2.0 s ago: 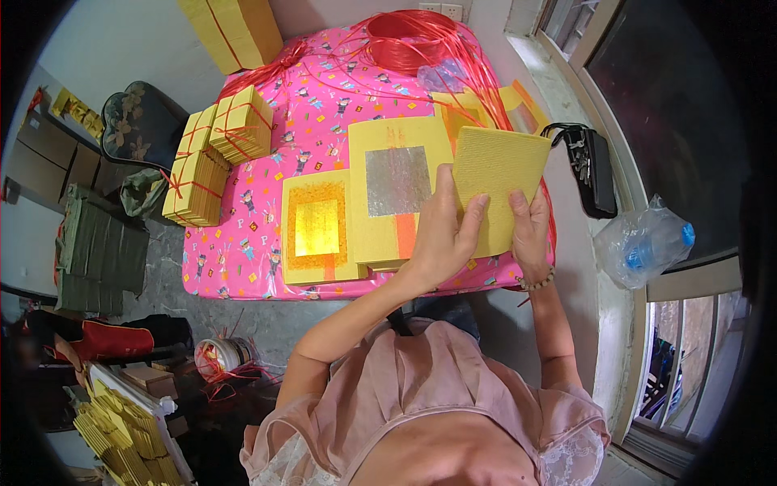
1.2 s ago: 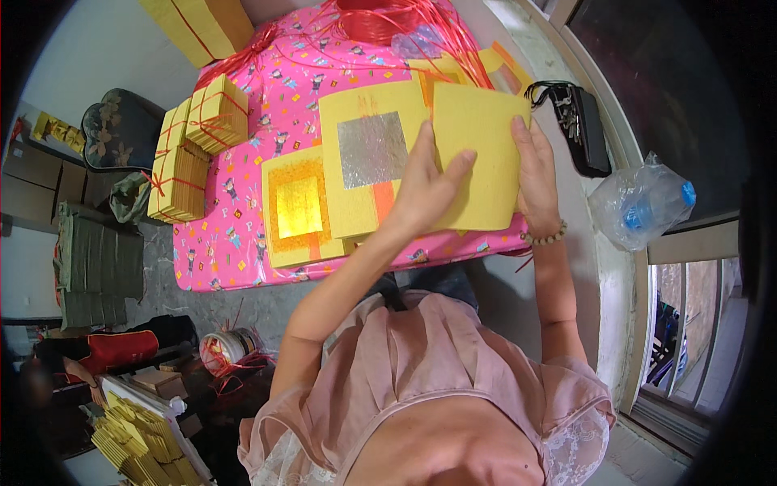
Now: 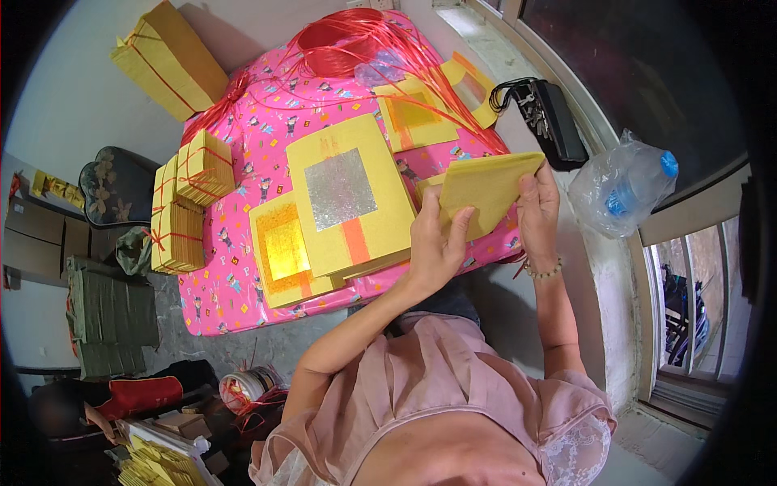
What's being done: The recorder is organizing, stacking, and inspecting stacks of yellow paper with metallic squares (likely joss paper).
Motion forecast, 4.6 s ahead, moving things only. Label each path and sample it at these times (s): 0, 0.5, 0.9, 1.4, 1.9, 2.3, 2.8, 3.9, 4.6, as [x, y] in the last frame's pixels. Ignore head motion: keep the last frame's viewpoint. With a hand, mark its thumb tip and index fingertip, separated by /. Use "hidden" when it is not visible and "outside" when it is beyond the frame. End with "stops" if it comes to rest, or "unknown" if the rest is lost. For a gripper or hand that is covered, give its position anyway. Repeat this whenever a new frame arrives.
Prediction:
sheaf of yellow silver-foil joss paper: [486, 191] [503, 202] [497, 203] [491, 212] [488, 222] [485, 218] [486, 225] [458, 198] [455, 200]
left hand: [467, 208]/[453, 190] [474, 217]/[464, 203] [476, 217]/[461, 200] [473, 219]/[453, 196] [471, 223]/[454, 204] [467, 221]/[454, 202] [469, 223]/[456, 202] [482, 281]/[496, 260] [458, 264]/[466, 227]
right hand: [525, 170]/[514, 161] [543, 167]/[524, 175] [534, 166]/[516, 175] [519, 179]/[502, 180] [508, 205]/[494, 212] [507, 231]/[493, 238] [504, 249]/[494, 244] [497, 188]/[500, 191] [492, 194]/[500, 193]

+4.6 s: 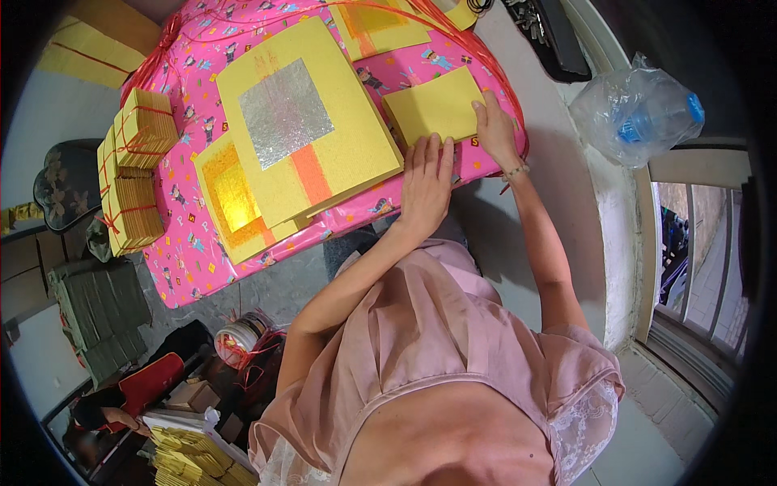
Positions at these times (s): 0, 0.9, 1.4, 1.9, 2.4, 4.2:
left hand: [440, 183]/[447, 140] [461, 183]/[447, 141] [470, 198]/[471, 153] [328, 206]/[320, 188] [317, 201]/[305, 186] [316, 197]/[306, 188]
right hand: [475, 102]/[483, 101] [448, 118]/[444, 87] [447, 91]/[441, 57] [390, 171]/[367, 137] [376, 162]/[369, 149] [375, 157]/[372, 150]

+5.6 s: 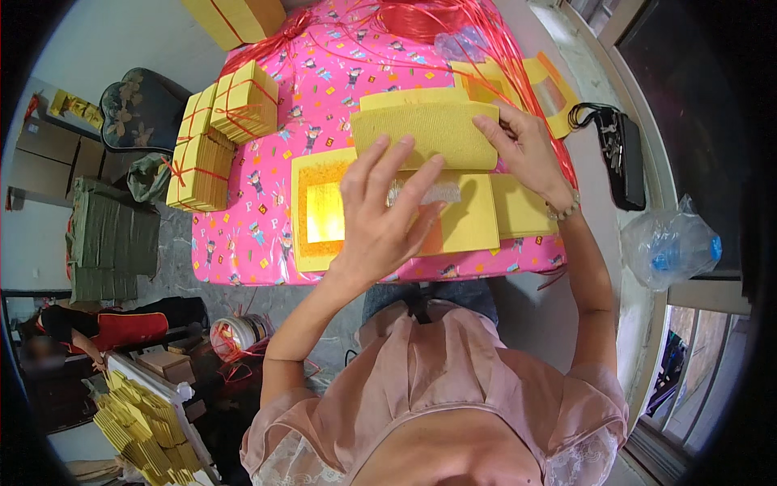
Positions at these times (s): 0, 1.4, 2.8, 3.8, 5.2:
sheaf of yellow silver-foil joss paper: [425, 134] [423, 127] [421, 126] [421, 118] [427, 102]
left hand: [429, 204]/[439, 162] [449, 190]/[429, 126] [457, 199]/[444, 132] unknown
right hand: [477, 124]/[487, 128] [418, 96]/[414, 93] [418, 102]/[410, 93] [454, 184]/[443, 131] [483, 137]/[502, 108]

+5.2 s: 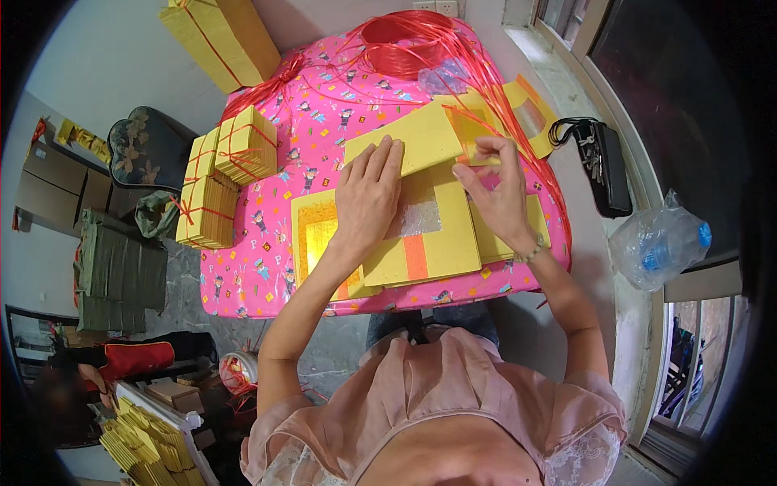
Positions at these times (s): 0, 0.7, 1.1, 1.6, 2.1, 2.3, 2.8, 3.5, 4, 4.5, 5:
sheaf of yellow silver-foil joss paper: [407, 141] [491, 175] [543, 201] [572, 201] [555, 199] [556, 200] [541, 213] [510, 226] [508, 228] stops
left hand: [390, 180]/[399, 144] [467, 227]/[483, 187] [502, 183]/[500, 131] [526, 192]/[522, 180] [523, 176]/[521, 173] [528, 174]/[525, 172] [524, 188]/[518, 186] [502, 209]/[494, 197] [498, 208]/[493, 198] [498, 213]/[495, 202] [508, 203]/[509, 196]
right hand: [459, 168]/[475, 138] [522, 202]/[515, 180] [557, 213]/[551, 188] [568, 213]/[565, 195] [539, 217]/[530, 209] [537, 228]/[527, 222] [566, 217]/[555, 212] [533, 234]/[536, 232] [534, 234]/[536, 234] [512, 235]/[536, 212] [486, 248]/[518, 215]

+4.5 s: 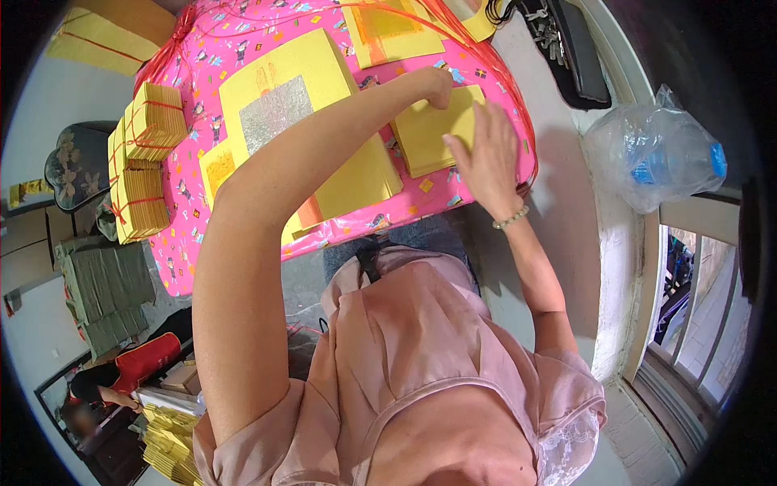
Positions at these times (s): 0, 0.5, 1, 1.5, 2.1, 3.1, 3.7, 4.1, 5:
sheaf of yellow silver-foil joss paper: [278, 117] [278, 117] [278, 117] [278, 117] [291, 128] [291, 127] [290, 127] [285, 122] [290, 119]
left hand: [438, 111]/[435, 98] [447, 97]/[448, 89] [398, 122]/[392, 87] [310, 231]/[286, 199] [308, 221]/[297, 207] [305, 213]/[293, 204] [303, 211]/[278, 197] [296, 203]/[270, 190] [289, 186]/[263, 176]
right hand: [453, 136]/[481, 105] [426, 154]/[460, 111] [439, 137]/[459, 96] [383, 204]/[368, 168] [385, 182]/[378, 176] [383, 176]/[382, 172] [379, 182]/[359, 150] [359, 166]/[343, 127] [352, 163]/[352, 98]

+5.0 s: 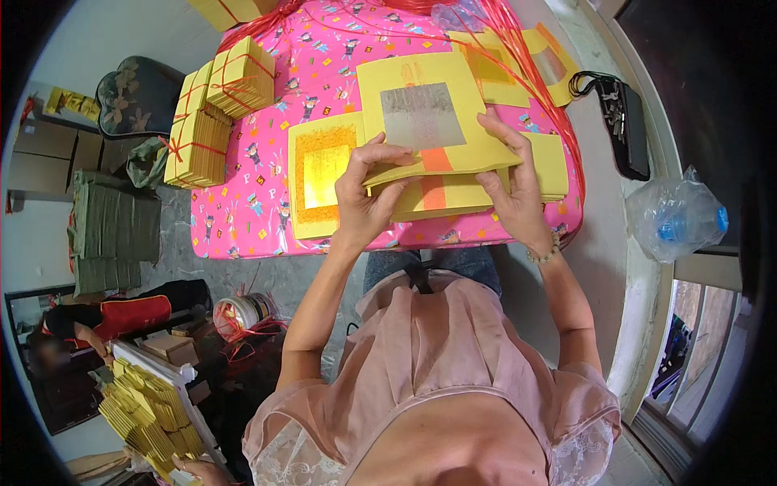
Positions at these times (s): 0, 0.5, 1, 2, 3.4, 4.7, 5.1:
sheaf of yellow silver-foil joss paper: [422, 118] [431, 163] [420, 100] [423, 91] [410, 78] [417, 78] [420, 71]
left hand: [405, 173]/[394, 154] [415, 171]/[399, 152] [408, 136]/[379, 97] unknown
right hand: [475, 170]/[490, 119] [485, 169]/[492, 142] [463, 83]/[468, 82] [415, 62]/[415, 58] [446, 135]/[436, 88] [460, 141]/[449, 107] [470, 121]/[476, 120]

